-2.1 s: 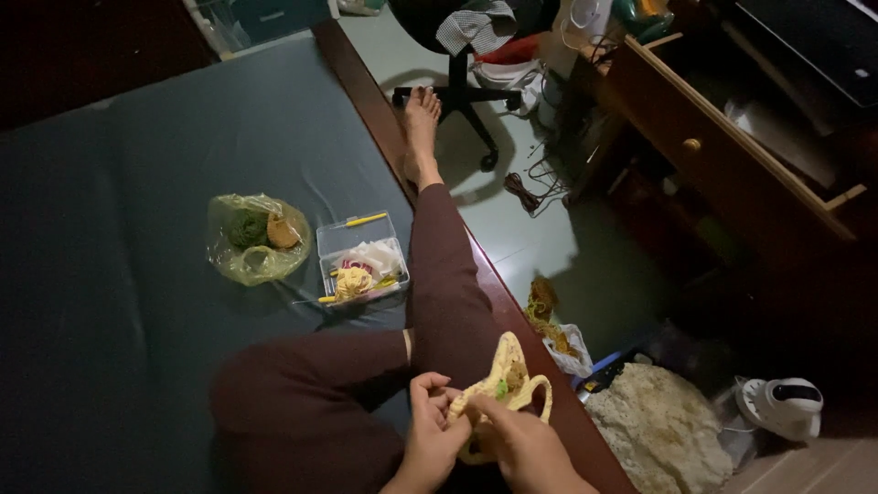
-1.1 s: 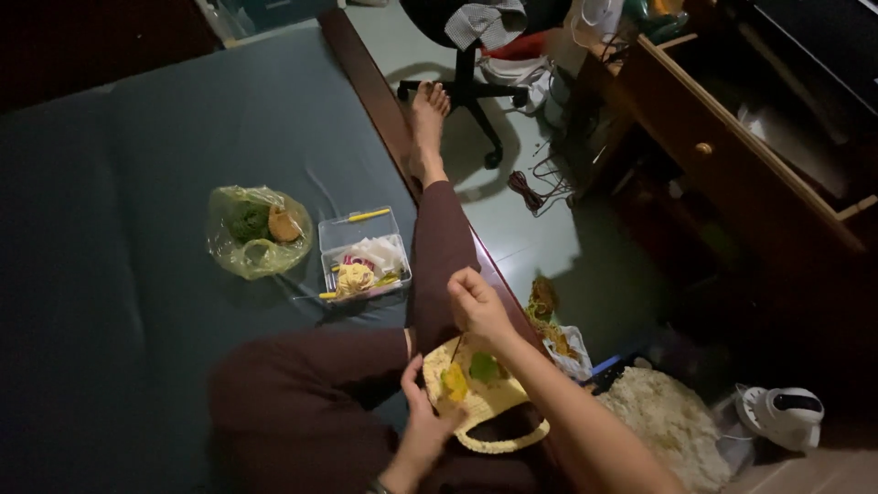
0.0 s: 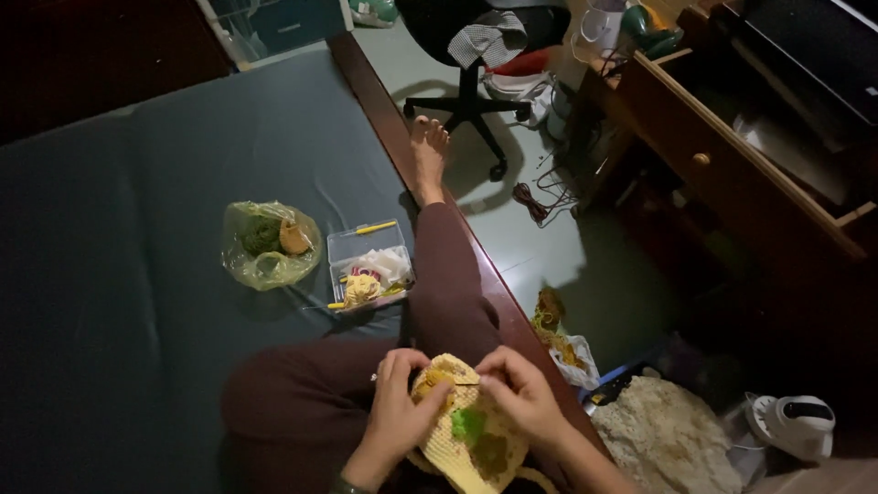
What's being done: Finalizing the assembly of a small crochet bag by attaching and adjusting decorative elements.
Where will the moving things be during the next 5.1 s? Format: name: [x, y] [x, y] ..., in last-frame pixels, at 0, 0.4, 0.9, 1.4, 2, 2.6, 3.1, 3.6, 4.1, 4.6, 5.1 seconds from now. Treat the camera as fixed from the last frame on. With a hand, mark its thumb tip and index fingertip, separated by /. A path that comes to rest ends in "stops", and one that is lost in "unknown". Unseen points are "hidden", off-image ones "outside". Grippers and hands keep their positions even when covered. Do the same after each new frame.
yellow crochet bag with flowers: [468, 427] [467, 427] [468, 429] [472, 432] [476, 435] [481, 449] [479, 452] [468, 440] [470, 440] [474, 443] [469, 438]
needle with dark thread: [471, 384] [472, 389] [471, 388] [480, 391] [479, 380] [461, 395] [469, 389] [475, 419] [481, 419] [487, 417] [479, 395]
left hand: [443, 394]/[430, 370] [443, 412]/[452, 391] [443, 413]/[452, 395] [451, 408]/[420, 363] [447, 412]/[427, 368] [474, 407]/[475, 398] [467, 404]/[477, 401] [445, 429]/[438, 407] [440, 422]/[443, 413] [446, 424]/[424, 368] [432, 407]/[429, 370]
right hand: [487, 384]/[480, 373] [482, 405]/[479, 375] [481, 398]/[479, 369] [502, 372]/[494, 365] [499, 369]/[494, 370] [475, 397]/[471, 399] [481, 395]/[473, 396] [502, 436]/[483, 421] [506, 429]/[492, 421] [508, 415]/[498, 414] [500, 371]/[491, 370]

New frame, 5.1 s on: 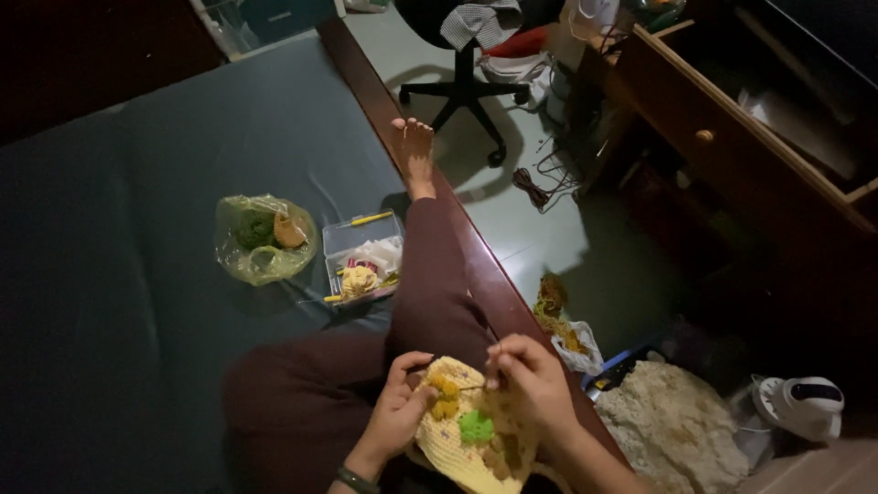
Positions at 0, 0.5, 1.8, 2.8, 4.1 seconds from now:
needle with dark thread: [479, 384] [466, 368] [469, 418] [469, 418] [466, 405]
left hand: [434, 397]/[430, 361] [438, 405]/[443, 391] [431, 425]/[448, 417] [441, 425]/[453, 420] [448, 414]/[449, 411]
right hand: [500, 360]/[491, 359] [481, 331]/[472, 328] [485, 414]/[472, 415] [479, 420]/[473, 412] [483, 417]/[474, 392]

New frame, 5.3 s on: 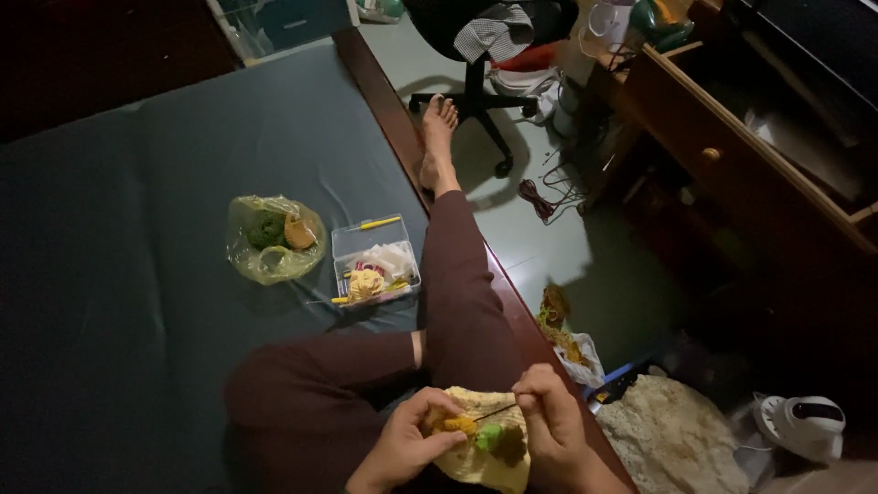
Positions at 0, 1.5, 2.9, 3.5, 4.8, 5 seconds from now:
needle with dark thread: [499, 409] [474, 445] [484, 434] [486, 437] [478, 430] [478, 431]
left hand: [459, 439]/[456, 419] [437, 461]/[450, 455] [456, 456]/[463, 444] [457, 455]/[464, 452] [453, 444]/[460, 436] [451, 446]/[460, 436]
right hand: [520, 400]/[514, 392] [483, 452]/[480, 431] [498, 434]/[488, 434] [494, 433]/[489, 434] [489, 421]/[481, 424] [491, 421]/[483, 428]

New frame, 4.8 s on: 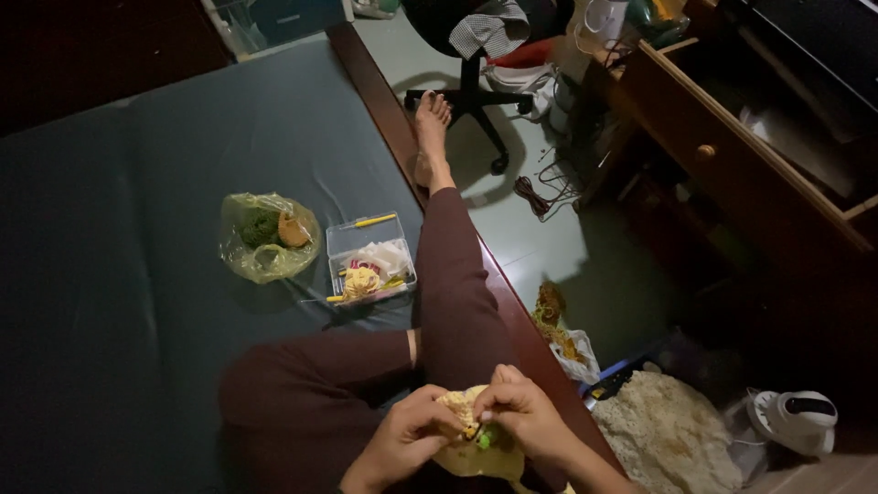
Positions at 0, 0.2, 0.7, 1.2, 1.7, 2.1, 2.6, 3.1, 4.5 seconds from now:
yellow crochet bag with flowers: [476, 434] [476, 434] [475, 433] [473, 428] [473, 432] [471, 437] [474, 419] [467, 411] [468, 411]
needle with dark thread: [476, 427] [476, 428] [475, 428] [469, 409] [473, 400] [476, 393] [480, 384] [468, 373] [445, 359]
left hand: [451, 440]/[458, 433] [449, 442]/[458, 433] [456, 441]/[458, 436] [456, 421]/[454, 416] [462, 432]/[457, 420] [458, 437]/[456, 421] [458, 429]/[446, 371] [456, 411]/[450, 364] [442, 370]/[445, 374]
right hand: [486, 417]/[479, 421] [489, 418]/[481, 424] [489, 422]/[480, 428] [492, 423]/[484, 391] [482, 416]/[484, 422] [493, 422]/[481, 419] [502, 367]/[492, 355] [486, 372]/[479, 370] [458, 363]/[449, 356]

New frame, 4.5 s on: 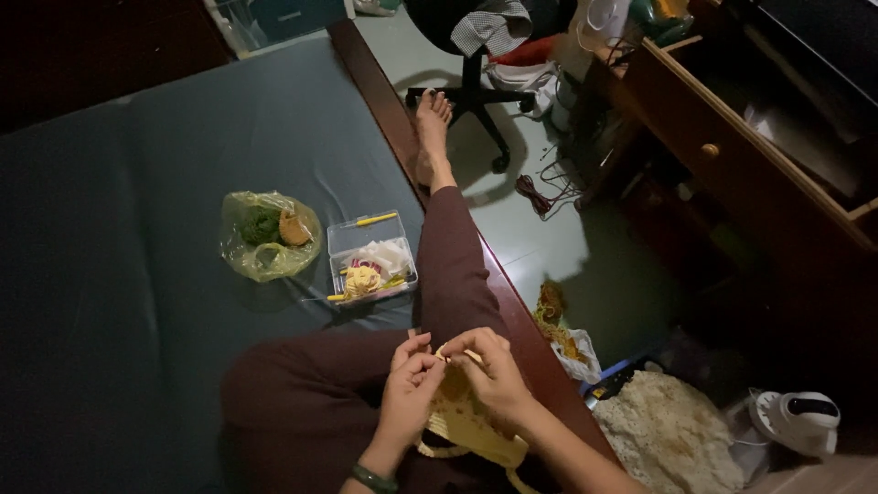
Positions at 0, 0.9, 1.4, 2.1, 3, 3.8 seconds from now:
yellow crochet bag with flowers: [469, 410] [473, 416] [479, 415] [486, 426] [484, 375] [484, 354]
needle with dark thread: [446, 358] [485, 397] [475, 414] hidden hidden hidden
left hand: [443, 369]/[446, 373] [453, 419]/[452, 370] [453, 436]/[452, 393] [457, 434]/[469, 388] [435, 425]/[434, 420] [446, 374]/[441, 364]
right hand: [459, 362]/[450, 355] [500, 403]/[487, 384] [506, 437]/[480, 415] [511, 425]/[495, 417] [515, 377]/[503, 370] [505, 384]/[495, 374]

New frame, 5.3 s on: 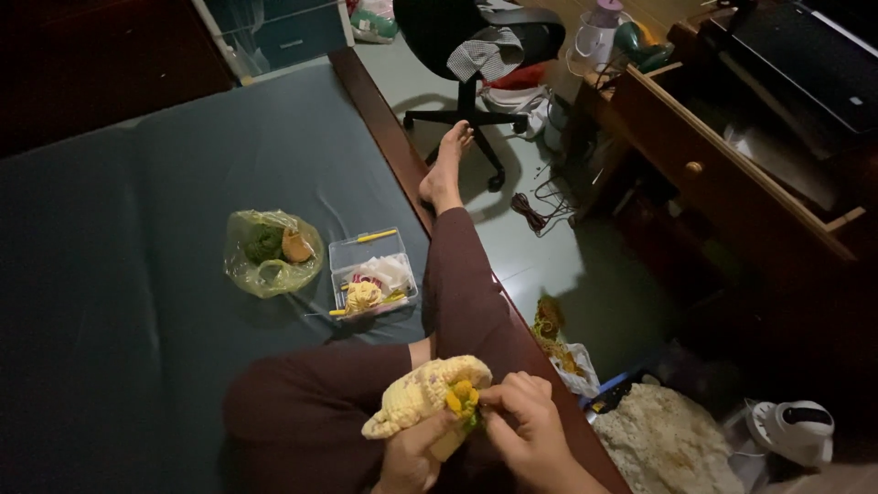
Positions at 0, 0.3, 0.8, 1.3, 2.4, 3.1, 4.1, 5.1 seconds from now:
yellow crochet bag with flowers: [431, 403] [435, 395] [434, 408] [436, 407] [448, 413] [447, 417] [448, 415] [441, 412]
left hand: [448, 418]/[452, 382] [438, 405]/[449, 380] [444, 410]/[452, 391] [445, 410]/[455, 388] [449, 437]/[464, 405] [453, 434]/[463, 402] [460, 441]/[468, 406] [464, 429]/[461, 402]
right hand: [487, 417]/[478, 407] [487, 409]/[479, 401] [479, 417]/[473, 411] [482, 412]/[478, 410] [492, 426]/[484, 412] [488, 429]/[481, 420] [497, 434]/[487, 422] [482, 419]/[474, 406]

